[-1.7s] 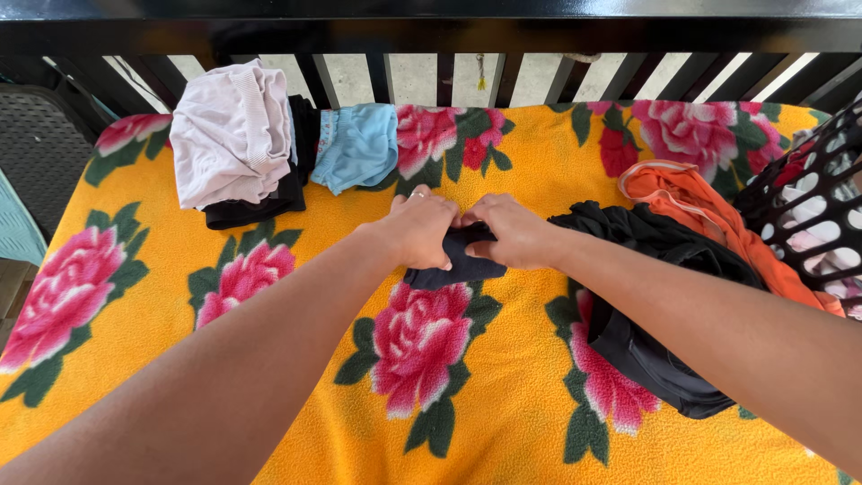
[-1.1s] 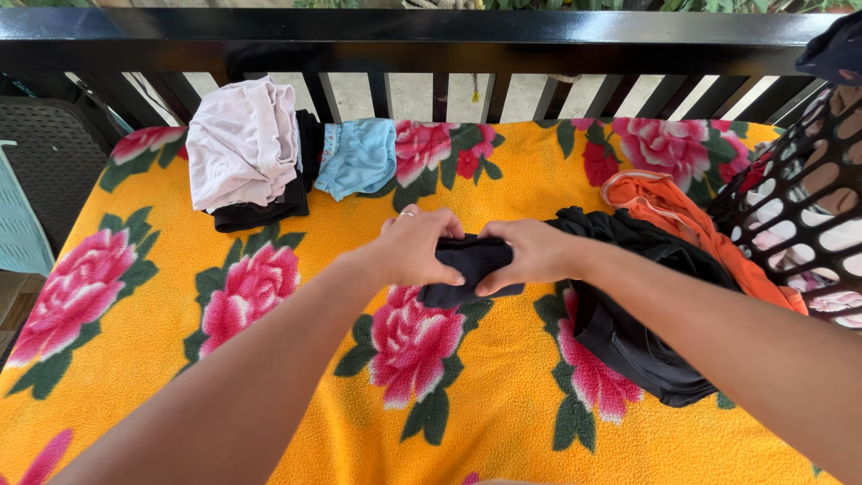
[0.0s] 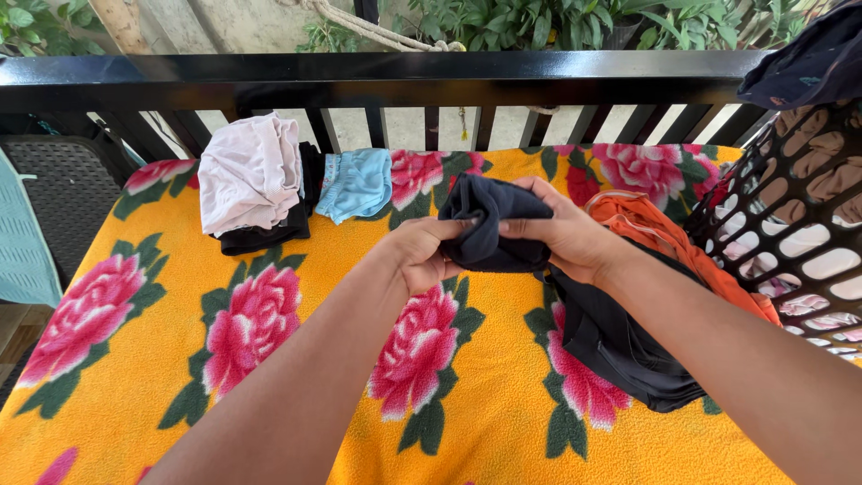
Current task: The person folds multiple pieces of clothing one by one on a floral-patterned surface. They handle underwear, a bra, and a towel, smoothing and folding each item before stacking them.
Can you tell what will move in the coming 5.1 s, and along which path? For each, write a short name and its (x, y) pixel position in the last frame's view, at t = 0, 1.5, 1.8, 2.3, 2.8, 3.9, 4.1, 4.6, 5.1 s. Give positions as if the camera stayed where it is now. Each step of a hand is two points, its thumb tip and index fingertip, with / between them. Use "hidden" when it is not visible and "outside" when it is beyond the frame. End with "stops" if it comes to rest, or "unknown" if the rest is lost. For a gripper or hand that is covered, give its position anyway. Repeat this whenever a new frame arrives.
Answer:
navy underwear: (493, 224) (483, 254) (488, 255) (479, 259) (474, 261) (436, 231) (381, 224) (352, 191) (347, 160)
left hand: (471, 216)/(479, 223) (485, 233)/(475, 226) (454, 208)/(464, 227) (473, 254)/(465, 237) (469, 260)/(461, 241) (402, 224)/(390, 230) (394, 230)/(356, 231) (354, 205)/(329, 196) (353, 191)/(324, 168)
right hand: (501, 226)/(502, 195) (507, 270)/(494, 217) (512, 275)/(488, 224) (510, 270)/(508, 245) (511, 266)/(516, 277) (451, 228)/(447, 229) (409, 225)/(403, 228) (357, 205)/(392, 176) (365, 185)/(373, 155)

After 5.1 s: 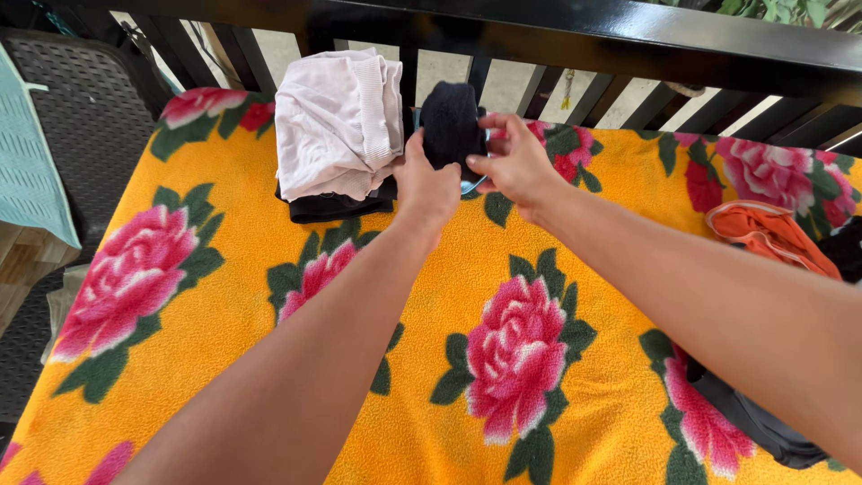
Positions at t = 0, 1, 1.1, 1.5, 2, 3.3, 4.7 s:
navy underwear: (450, 127) (431, 140) stops
black shorts with white bow: (846, 249) (846, 249) (846, 249) (846, 249) (809, 299) (799, 341) (703, 357)
left hand: (457, 168)/(419, 132) (489, 215)/(455, 190) (510, 220)/(486, 190) (632, 280)/(631, 269) (740, 322)/(735, 311) (714, 213)/(737, 226) (640, 256)/(661, 280)
right hand: (471, 162)/(481, 126) (504, 183)/(496, 161) (525, 188)/(513, 171) (696, 242)/(683, 226) (787, 308)/(788, 296) (710, 288)/(664, 298) (665, 268)/(643, 280)

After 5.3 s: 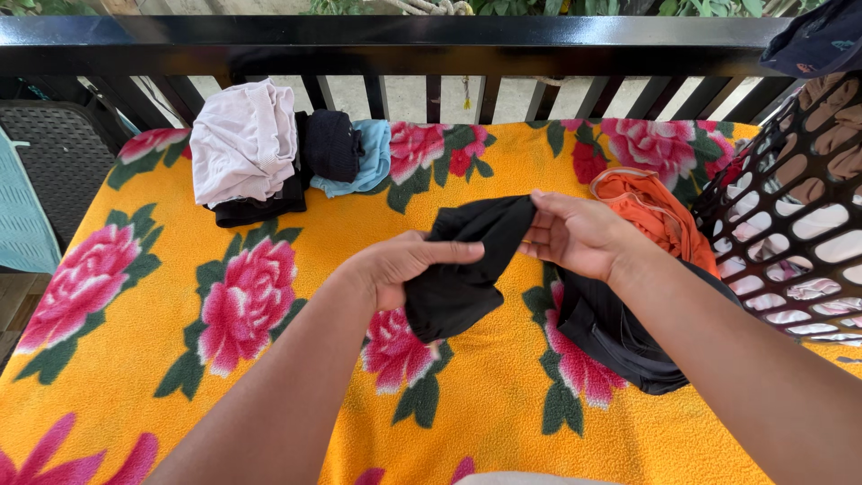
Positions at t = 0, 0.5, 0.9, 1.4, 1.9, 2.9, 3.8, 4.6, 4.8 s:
black shorts with white bow: (463, 267) (469, 245) (463, 259) (450, 260) (465, 241) (464, 282) (459, 275) (469, 281) (494, 284)
left hand: (475, 251)/(473, 259) (420, 178)/(472, 191) (450, 195)/(482, 218) (443, 285)/(397, 281) (419, 199)/(432, 195) (424, 251)/(401, 267) (389, 278)/(378, 267) (482, 344)/(509, 307) (452, 323)/(449, 296)
right hand: (537, 194)/(520, 209) (532, 198)/(528, 210) (512, 217)/(492, 222) (523, 268)/(520, 270) (544, 216)/(538, 232) (507, 295)/(525, 269) (523, 289)/(537, 276) (494, 284)/(491, 259) (548, 221)/(541, 211)

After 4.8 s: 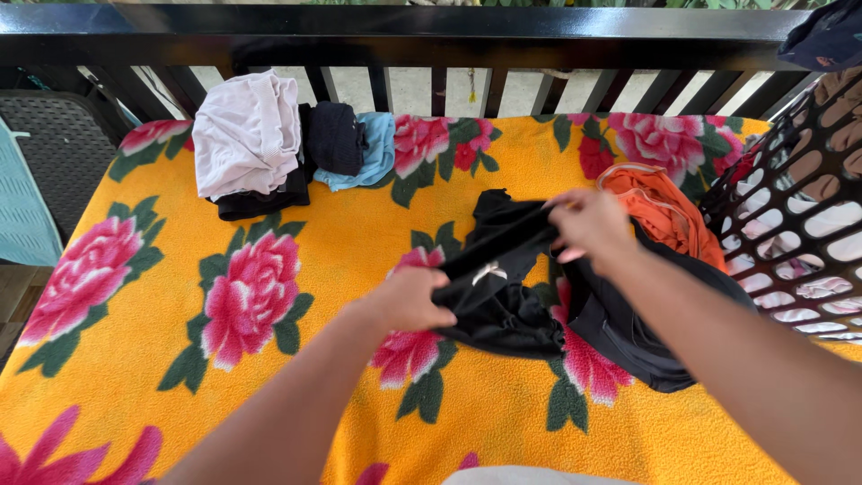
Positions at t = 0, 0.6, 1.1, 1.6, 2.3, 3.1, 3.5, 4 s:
black shorts with white bow: (498, 280) (459, 239) (449, 249) (472, 268) (466, 287) (439, 280) (484, 285) (483, 288)
left hand: (455, 320)/(453, 292) (398, 256)/(386, 250) (390, 308)/(399, 301) (412, 268)/(411, 276) (394, 279)/(371, 270) (416, 271)/(408, 254) (491, 312)/(486, 283) (435, 270)/(433, 266)
right hand: (553, 217)/(547, 207) (495, 155)/(499, 115) (521, 317)/(510, 297) (546, 269)/(530, 269) (536, 245)/(538, 223) (451, 250)/(435, 255) (482, 263)/(487, 266) (487, 290)/(504, 290)

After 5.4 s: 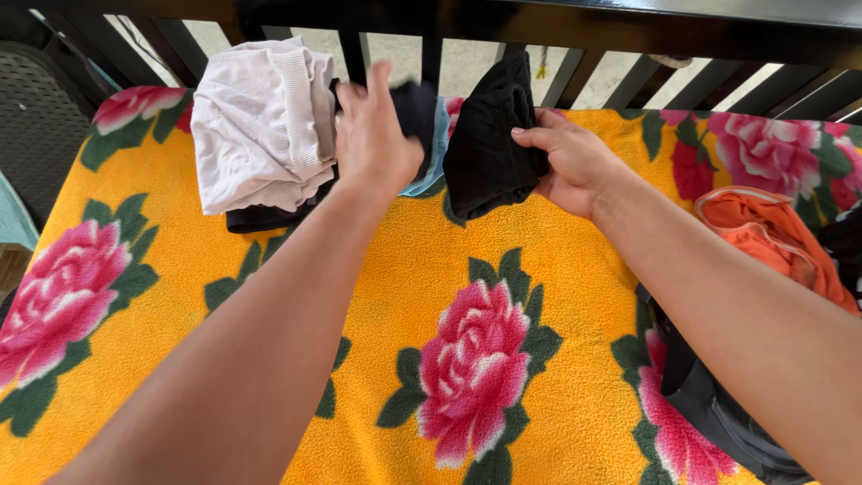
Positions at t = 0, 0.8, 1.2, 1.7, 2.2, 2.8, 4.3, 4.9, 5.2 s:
navy underwear: (409, 119) (391, 103) (379, 117) (393, 141) stops
black shorts with white bow: (492, 141) (429, 153) stops
black padded bra: (714, 404) (714, 404) (714, 404) (714, 404) (714, 404) (810, 405) (807, 367) (748, 351) outside
left hand: (404, 151)/(383, 61) (379, 121)/(346, 70) (375, 141)/(340, 89) (443, 179)/(430, 125) (585, 267)/(589, 248) (718, 385)/(673, 351) (672, 223)/(708, 250) (592, 188)/(582, 228) (665, 205)/(597, 212)
right hand: (518, 129)/(507, 111) (446, 155)/(457, 122) (452, 161)/(457, 123) (511, 172)/(511, 139) (709, 271)/(713, 238) (788, 352)/(800, 318) (806, 316)/(745, 255) (768, 328)/(723, 293) outside/(835, 191)

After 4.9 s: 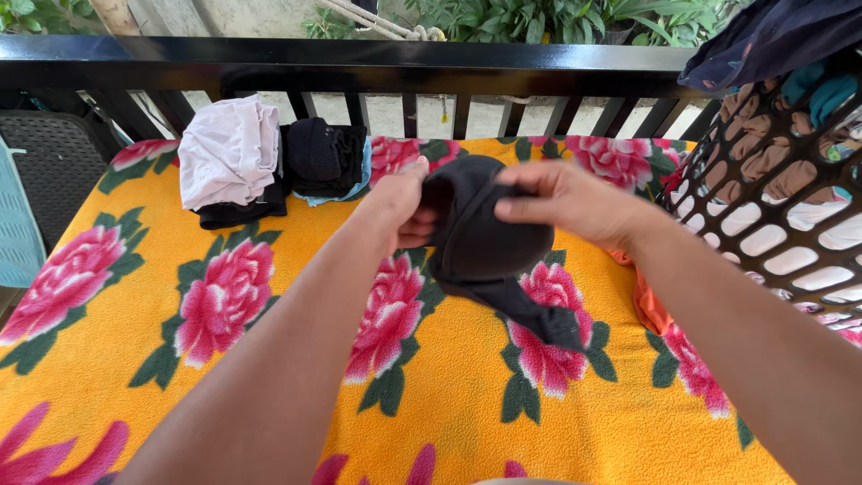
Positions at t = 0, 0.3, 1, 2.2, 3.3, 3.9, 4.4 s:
black padded bra: (492, 229) (506, 206) (497, 199) (381, 171) (188, 80) (221, 124) (202, 125)
left hand: (422, 155)/(434, 191) (434, 147)/(430, 172) (486, 138)/(452, 131) (282, 141)/(366, 111) (145, 60)/(140, 65) (216, 126)/(192, 106) (277, 102)/(247, 75)
right hand: (501, 214)/(483, 201) (523, 132)/(497, 122) (490, 69)/(517, 74) (414, 103)/(432, 122) (224, 48)/outside (243, 108)/(240, 80) (297, 97)/(306, 75)

